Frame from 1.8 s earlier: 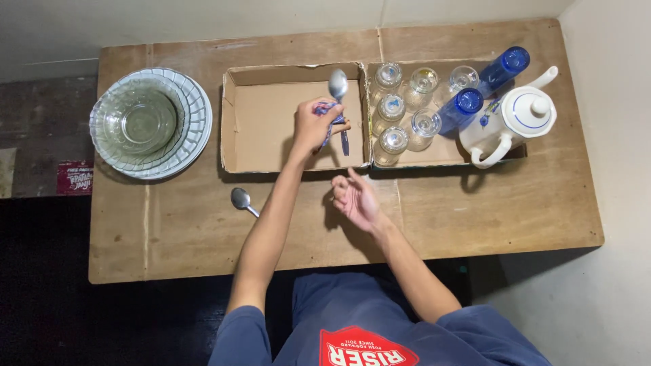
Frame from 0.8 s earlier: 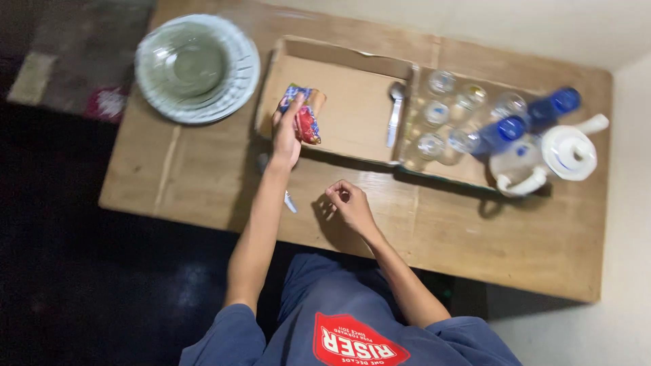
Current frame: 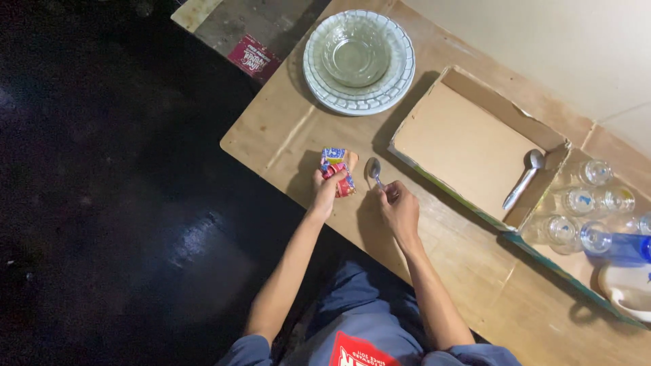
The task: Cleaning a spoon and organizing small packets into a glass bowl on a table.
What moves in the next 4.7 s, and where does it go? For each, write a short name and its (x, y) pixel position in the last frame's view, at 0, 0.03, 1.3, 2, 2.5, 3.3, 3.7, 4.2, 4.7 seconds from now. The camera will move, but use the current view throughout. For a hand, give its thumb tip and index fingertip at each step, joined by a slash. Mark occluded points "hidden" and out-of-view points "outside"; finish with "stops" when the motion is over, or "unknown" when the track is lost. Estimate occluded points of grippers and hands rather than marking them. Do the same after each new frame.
metal spoon: (380, 184) (380, 185) (523, 287) (522, 291) (517, 299) (525, 271) (525, 288) (528, 283) (529, 280)
red and blue patterned cloth: (337, 171) (337, 172) (563, 280) (537, 271) (565, 265) (541, 257) (552, 259) (557, 246) (571, 250)
left hand: (348, 170)/(336, 169) (349, 170)/(336, 169) (576, 291)/(568, 285) (546, 284)/(540, 282) (573, 273)/(562, 276) (550, 262)/(534, 261) (562, 270)/(555, 270) (569, 259)/(557, 260) (588, 263)/(576, 263)
right hand: (379, 194)/(383, 195) (379, 194)/(382, 195) (532, 310)/(522, 313) (533, 316)/(521, 320) (530, 319)/(515, 326) (520, 311)/(507, 320) (527, 324)/(514, 335) stops

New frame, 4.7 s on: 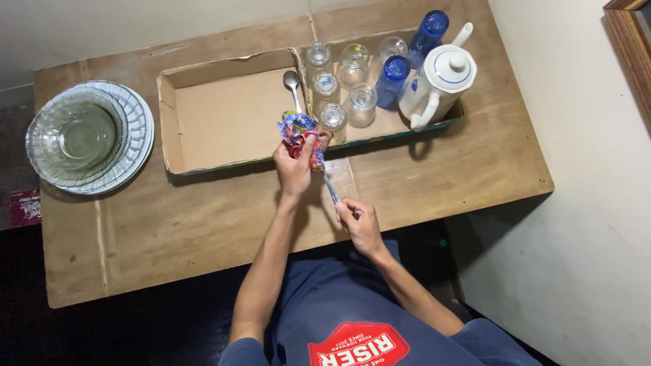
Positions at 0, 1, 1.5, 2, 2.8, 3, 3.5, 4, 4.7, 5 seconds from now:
metal spoon: (324, 176) (330, 156) (326, 181) (321, 175) (341, 157) (329, 167) (336, 165) (326, 173) (331, 163) (329, 169)
red and blue patterned cloth: (301, 137) (333, 166) (293, 143) (289, 146) (338, 166) (320, 161) (325, 159) (307, 156) (324, 164) (305, 143)
left hand: (318, 136)/(314, 143) (346, 162)/(340, 169) (309, 139)/(306, 148) (299, 142)/(300, 150) (352, 163)/(346, 175) (327, 150)/(324, 162) (336, 150)/(333, 163) (320, 149)/(315, 159) (337, 152)/(329, 163) (319, 140)/(315, 149)
right hand: (337, 206)/(338, 222) (342, 186)/(339, 199) (343, 208)/(345, 226) (338, 198)/(340, 217) (351, 185)/(349, 199) (342, 195)/(342, 212) (345, 196)/(344, 213) (338, 198)/(340, 215) (343, 192)/(344, 208) (342, 194)/(344, 212)

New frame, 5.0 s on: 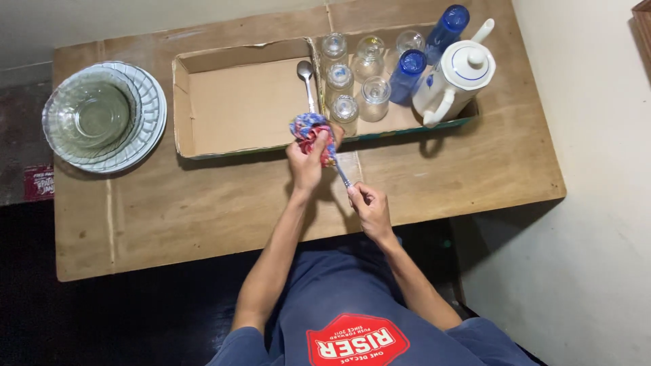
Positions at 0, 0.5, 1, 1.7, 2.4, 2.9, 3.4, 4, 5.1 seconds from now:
metal spoon: (337, 163) (332, 165) (345, 149) (342, 151) (344, 156) (341, 165) (345, 155) (351, 153) (333, 164)
red and blue patterned cloth: (313, 135) (308, 133) (346, 161) (341, 158) (335, 155) (315, 132) (339, 158) (346, 158) (306, 131)
left hand: (328, 133)/(324, 142) (323, 129)/(316, 136) (360, 156)/(355, 168) (358, 154)/(351, 165) (349, 147)/(346, 159) (332, 130)/(328, 135) (353, 152)/(348, 163) (361, 152)/(356, 166) (319, 130)/(316, 139)
right hand: (349, 189)/(350, 207) (344, 188)/(347, 207) (354, 180)/(352, 194) (351, 181)/(350, 196) (353, 184)/(353, 200) (356, 193)/(358, 211) (355, 186)/(352, 201) (359, 183)/(354, 197) (351, 191)/(353, 209)

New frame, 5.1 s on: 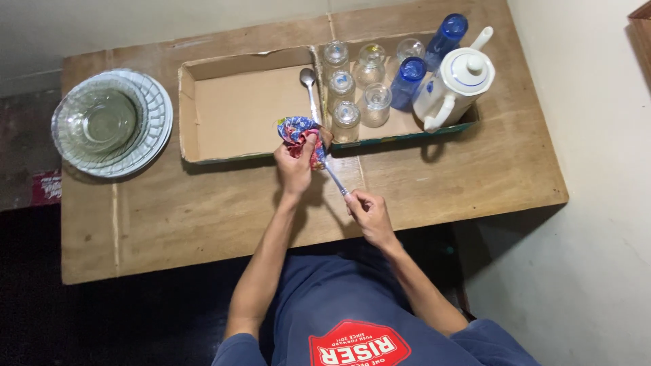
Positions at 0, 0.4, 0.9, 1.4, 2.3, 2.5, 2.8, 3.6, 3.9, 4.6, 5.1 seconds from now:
metal spoon: (329, 170) (334, 160) (337, 159) (341, 157) (331, 161) (328, 161) (324, 166) (335, 156) (341, 146) (332, 170) (333, 173)
red and blue patterned cloth: (302, 138) (327, 160) (327, 155) (334, 159) (323, 158) (318, 157) (316, 163) (335, 162) (346, 166) (311, 138) (309, 141)
left hand: (315, 137)/(312, 146) (341, 147)/(336, 157) (338, 146)/(335, 157) (348, 152)/(342, 163) (337, 145)/(332, 159) (328, 145)/(326, 158) (326, 150)/(323, 158) (347, 155)/(343, 163) (361, 161)/(355, 168) (324, 132)/(320, 144) (322, 136)/(319, 152)
right hand: (347, 196)/(349, 214) (347, 188)/(347, 206) (346, 187)/(345, 206) (342, 191)/(340, 206) (346, 187)/(344, 204) (340, 189)/(339, 206) (334, 191)/(336, 208) (350, 187)/(348, 203) (351, 187)/(348, 200) (349, 198)/(346, 215) (342, 192)/(341, 181)

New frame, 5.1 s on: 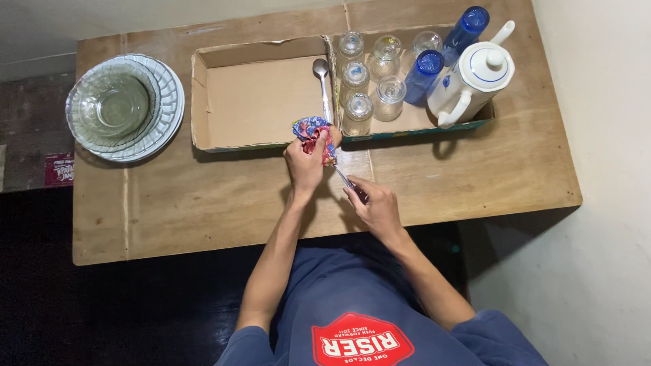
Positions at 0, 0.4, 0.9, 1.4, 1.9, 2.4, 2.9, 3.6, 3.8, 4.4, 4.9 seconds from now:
metal spoon: (338, 171) (352, 174) (371, 145) (342, 157) (340, 166) (343, 168) (346, 155) (350, 147) (339, 159) (341, 146) (335, 168)
red and blue patterned cloth: (314, 138) (280, 123) (324, 142) (335, 151) (327, 142) (324, 140) (344, 152) (348, 156) (328, 140) (333, 145) (315, 133)
left hand: (327, 133)/(324, 149) (284, 114)/(280, 125) (327, 128)/(325, 132) (339, 145)/(340, 139) (343, 128)/(341, 132) (319, 123)/(337, 132) (353, 140)/(355, 154) (361, 143)/(360, 158) (329, 124)/(336, 127) (336, 129)/(343, 129) (312, 118)/(326, 116)
right hand: (348, 191)/(346, 179) (370, 187)/(361, 180) (382, 166)/(377, 194) (351, 176)/(354, 203) (351, 182)/(357, 211) (352, 183)/(356, 210) (358, 185)/(355, 206) (358, 179)/(357, 203) (349, 184)/(351, 210) (351, 180)/(355, 207) (346, 192)/(350, 220)

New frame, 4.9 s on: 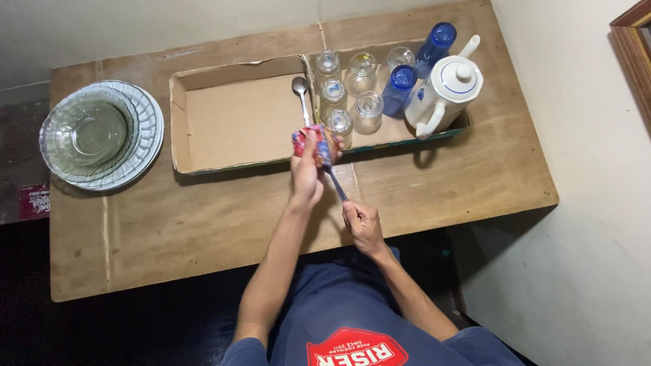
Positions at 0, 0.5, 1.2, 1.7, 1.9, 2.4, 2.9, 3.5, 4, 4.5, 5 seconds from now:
metal spoon: (332, 178) (327, 176) (314, 124) (309, 96) (313, 100) (314, 100) (311, 112) stops
red and blue patterned cloth: (312, 144) (269, 131) (304, 146) (296, 105) (301, 107) (301, 105) (162, 146) (68, 154) (86, 148) (60, 142) (198, 123)
clear glass bowl: (90, 133) (90, 133) (90, 133) (90, 133) (90, 133) (90, 133) (90, 133) (97, 141) (116, 142) (107, 135) (238, 122)
left hand: (309, 130)/(323, 128) (260, 119)/(265, 120) (322, 136)/(315, 150) (311, 103)/(304, 104) (312, 105)/(307, 105) (312, 104)/(306, 104) (166, 131)/(163, 140) (82, 152)/(70, 150) (92, 151)/(83, 150) (72, 142)/(66, 144) (204, 118)/(199, 119)
right hand: (344, 202)/(348, 229) (344, 203)/(349, 232) (325, 157)/(325, 184) (310, 176)/(313, 185) (310, 172)/(313, 183) (310, 170)/(313, 180) (231, 163)/(238, 171) (108, 126)/(110, 111) (132, 119)/(125, 116) (128, 106)/(116, 104) (260, 100)/(254, 98)

